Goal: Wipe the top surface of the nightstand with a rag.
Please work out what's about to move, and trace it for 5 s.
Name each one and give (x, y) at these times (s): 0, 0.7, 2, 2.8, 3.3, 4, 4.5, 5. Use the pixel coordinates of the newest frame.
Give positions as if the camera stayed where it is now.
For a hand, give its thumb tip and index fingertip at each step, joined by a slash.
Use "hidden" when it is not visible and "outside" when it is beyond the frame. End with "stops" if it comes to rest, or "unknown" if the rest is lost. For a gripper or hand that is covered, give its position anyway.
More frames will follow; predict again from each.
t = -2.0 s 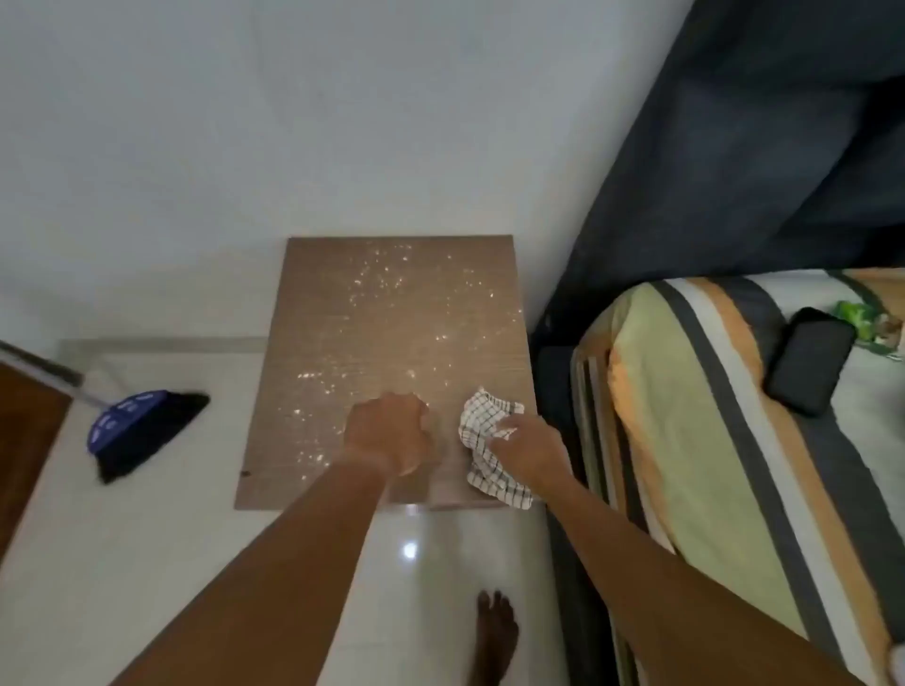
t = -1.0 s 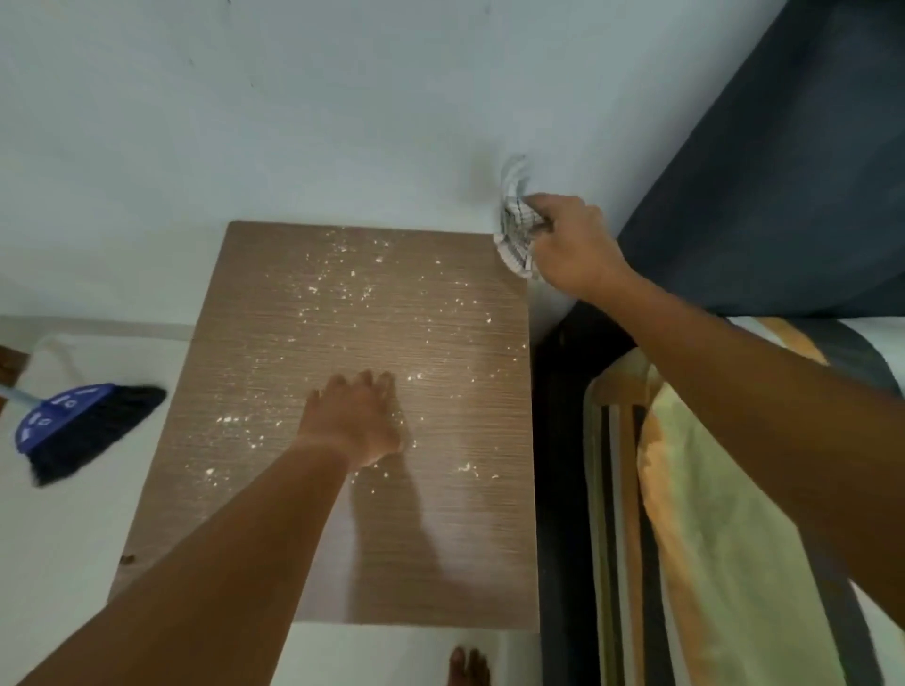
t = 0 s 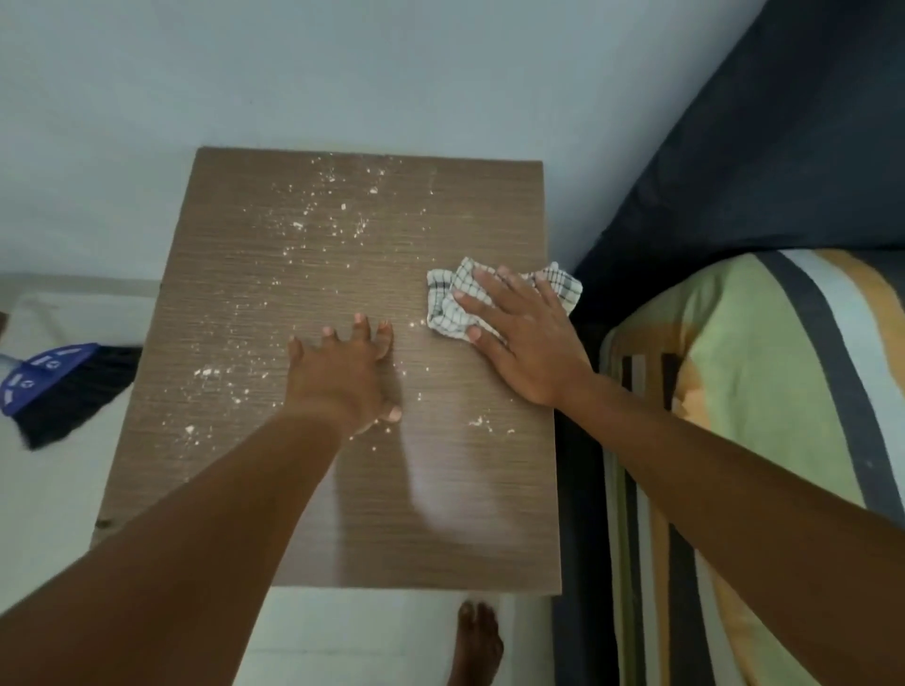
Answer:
checkered rag: (488, 294) (453, 581) (397, 174) (378, 571) (381, 467) (450, 192) (288, 169) (270, 387)
left hand: (399, 409)/(387, 310) (394, 484)/(381, 411) (345, 377)/(345, 299) (288, 488)/(301, 433) (312, 450)/(286, 447) (331, 341)/(310, 305) (330, 338)/(313, 296) (209, 447)/(218, 415)
right hand: (474, 326)/(461, 294) (452, 612)/(435, 570) (378, 195)/(376, 163) (364, 616)/(330, 572) (397, 454)/(380, 437) (450, 218)/(465, 189) (302, 190)/(302, 159) (294, 405)/(280, 364)

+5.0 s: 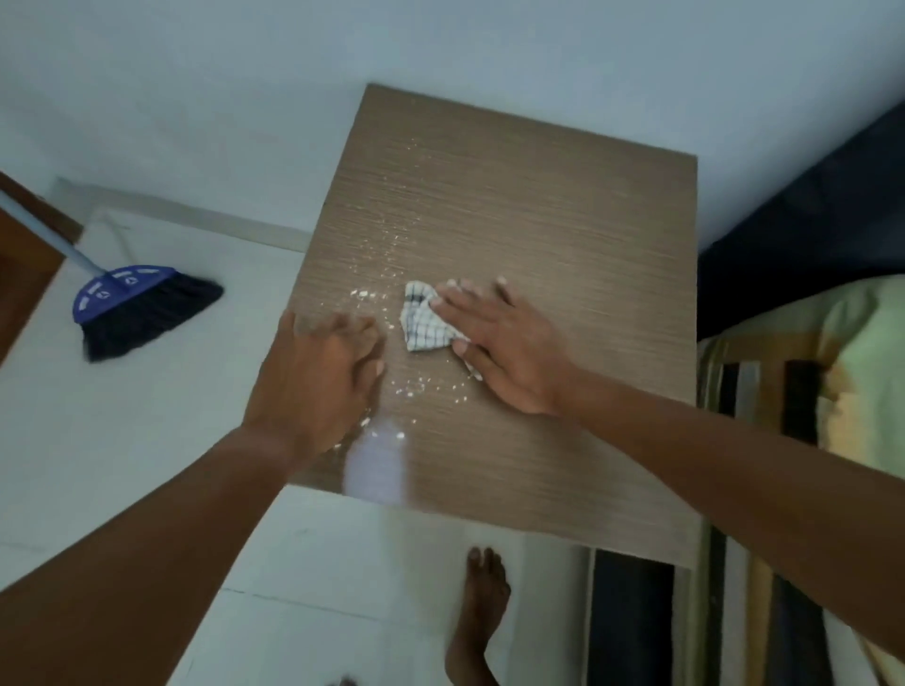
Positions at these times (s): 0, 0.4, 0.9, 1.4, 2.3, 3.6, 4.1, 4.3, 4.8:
checkered rag: (431, 318) (394, 493) (432, 399) (477, 118) (369, 225) (337, 281) (280, 448) (278, 477) (413, 392)
left hand: (378, 362)/(381, 335) (357, 400)/(373, 359) (360, 377)/(371, 369) (360, 246)/(348, 214) (305, 291)/(299, 263) (247, 438)/(250, 413) (202, 466)/(218, 472) (182, 497)/(192, 509) (320, 475)/(305, 473)
right hand: (458, 338)/(439, 299) (436, 515)/(405, 465) (449, 368)/(424, 366) (497, 79)/(478, 59) (364, 245)/(350, 217) (333, 256)/(326, 248) (236, 447)/(230, 411) (284, 495)/(240, 461) (431, 413)/(431, 361)

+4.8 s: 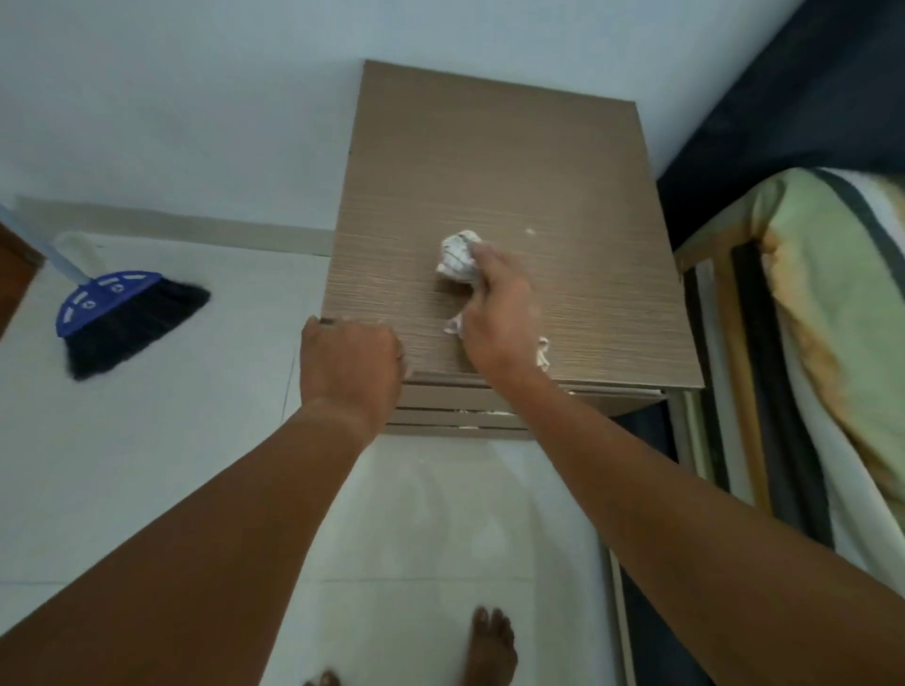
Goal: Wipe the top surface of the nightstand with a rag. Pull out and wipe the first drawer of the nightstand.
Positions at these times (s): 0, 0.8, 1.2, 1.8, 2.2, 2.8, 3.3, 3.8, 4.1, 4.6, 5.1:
checkered rag: (464, 272) (628, 296) (360, 291) (549, 355) (705, 374) (648, 422) (536, 451) (625, 453) (652, 438) (554, 430) (636, 469)
wood-grain drawer: (484, 399) (484, 399) (484, 399) (484, 399) (484, 399) (475, 428) (484, 451) (495, 469) (494, 471) (489, 474) (479, 472)
left hand: (397, 350)/(380, 355) (408, 349)/(396, 337) (324, 365)/(298, 331) (410, 457)/(411, 382) (510, 419)/(518, 382) (509, 412)/(519, 391) (442, 433)/(450, 411) (509, 449)/(510, 432) stops
right hand: (483, 283)/(474, 244) (600, 292)/(627, 273) (320, 292)/(318, 258) (550, 383)/(546, 352) (706, 398)/(719, 372) (658, 432)/(675, 419) (466, 435)/(465, 413) (617, 440)/(605, 432) (682, 440)/(657, 430) (609, 454)/(611, 437) (640, 452)/(673, 435)

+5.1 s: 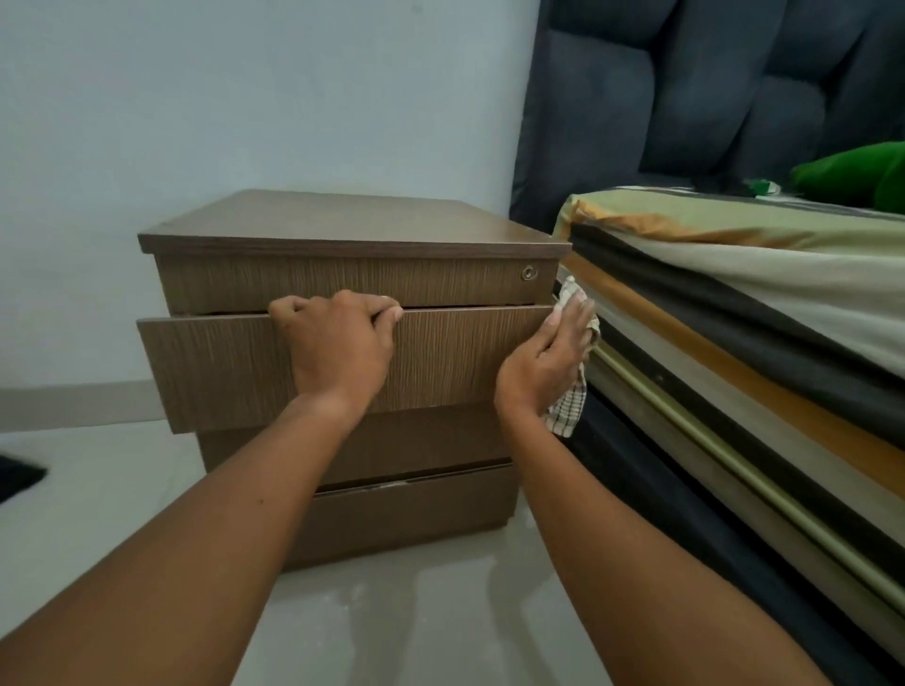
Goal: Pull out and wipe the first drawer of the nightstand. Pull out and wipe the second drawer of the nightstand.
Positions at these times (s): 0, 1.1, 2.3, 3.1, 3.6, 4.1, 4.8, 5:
checkered rag: (571, 361) (404, 348) (242, 384) (361, 356) (491, 356) (448, 406) (421, 429) (424, 433)
wood-grain drawer: (375, 364) (382, 357) (337, 361) (360, 360) (366, 354) (367, 352) (362, 343) (362, 343)
left hand: (390, 293)/(397, 303) (186, 302)/(177, 295) (114, 293)/(166, 321) (228, 321)/(188, 341) (327, 319)/(301, 331) (337, 367)/(317, 293) (321, 440)/(330, 398) (317, 436)/(323, 422)
right hand: (556, 319)/(579, 298) (330, 293)/(338, 317) (241, 437)/(206, 386) (336, 397)/(344, 348) (475, 360)/(516, 336) (443, 407)/(488, 391) (430, 416)/(443, 395) (431, 415)/(447, 388)

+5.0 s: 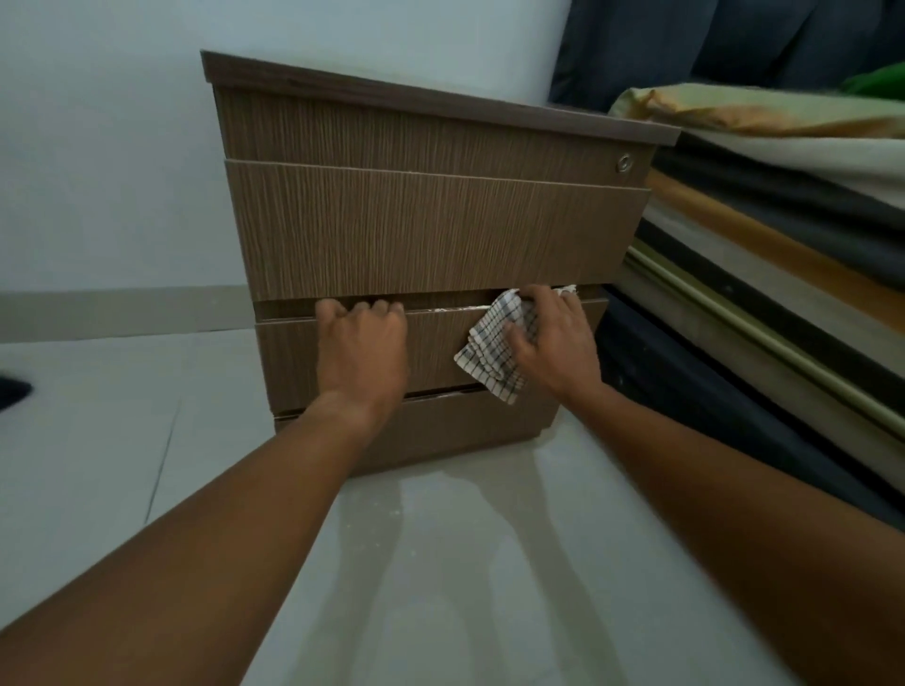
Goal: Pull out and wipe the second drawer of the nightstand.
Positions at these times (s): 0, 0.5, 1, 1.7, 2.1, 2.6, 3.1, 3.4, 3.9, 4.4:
checkered rag: (498, 339) (521, 363) (383, 380) (568, 349) (600, 325) (555, 354) (614, 313) (577, 366) (457, 377) (606, 324)
wood-grain drawer: (436, 351) (455, 374) (486, 370) (461, 373) (457, 372) (465, 373) (463, 372) (463, 369) (460, 354) (454, 365)
left hand: (395, 338)/(397, 324) (389, 328)/(403, 312) (366, 338)/(361, 328) (435, 319)/(437, 309) (437, 319)/(438, 310) (439, 324)/(439, 318) (440, 326)/(442, 320) (439, 324)/(439, 318) (429, 316)/(431, 311) (427, 314)/(430, 308)
right hand: (509, 320)/(523, 292) (511, 325)/(518, 317) (391, 355)/(375, 328) (592, 326)/(584, 318) (635, 317)/(623, 316) (539, 346)/(582, 342) (637, 313)/(623, 307) (611, 365)/(599, 361) (453, 379)/(489, 379) (601, 323)/(626, 317)

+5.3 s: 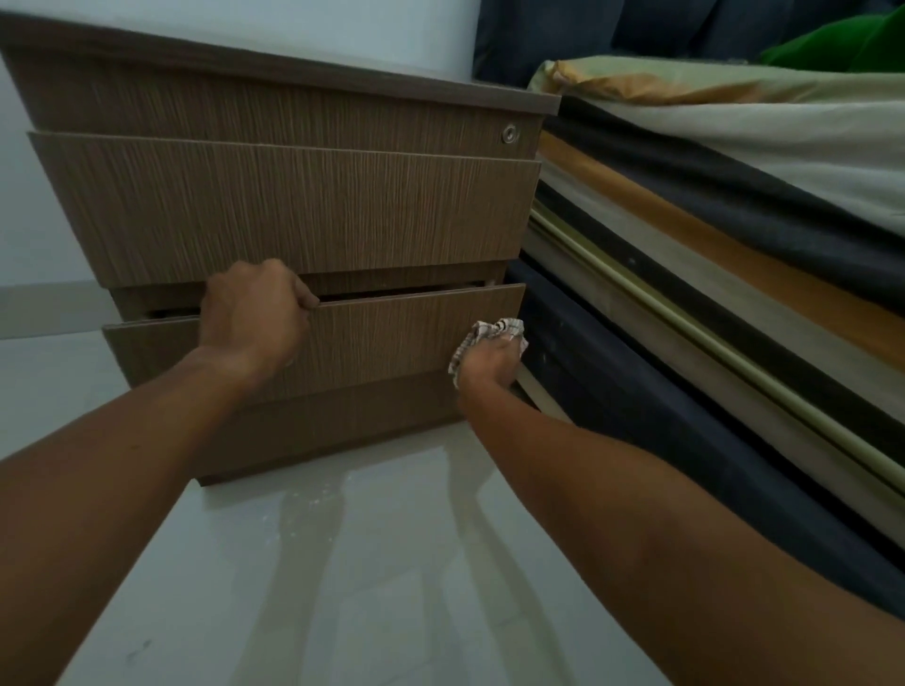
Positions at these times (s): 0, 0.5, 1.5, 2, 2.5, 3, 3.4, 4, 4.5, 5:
checkered rag: (489, 341) (400, 298) (168, 379) (164, 373) (317, 335) (370, 308) (447, 299) (305, 314) (517, 274) (483, 304)
left hand: (300, 298)/(311, 293) (275, 306)/(291, 286) (135, 301)/(158, 315) (132, 266)/(131, 334) (191, 302)/(167, 342) (268, 317)/(263, 288) (257, 305)/(253, 312) (259, 300)/(248, 303) (253, 294)/(250, 296) (253, 285)/(254, 281)
right hand: (500, 337)/(498, 335) (367, 319)/(392, 284) (218, 416)/(150, 392) (191, 405)/(128, 363) (329, 368)/(321, 350) (379, 333)/(386, 310) (465, 271)/(469, 296) (313, 302)/(314, 293) (535, 287)/(531, 281) (517, 303)/(501, 289)

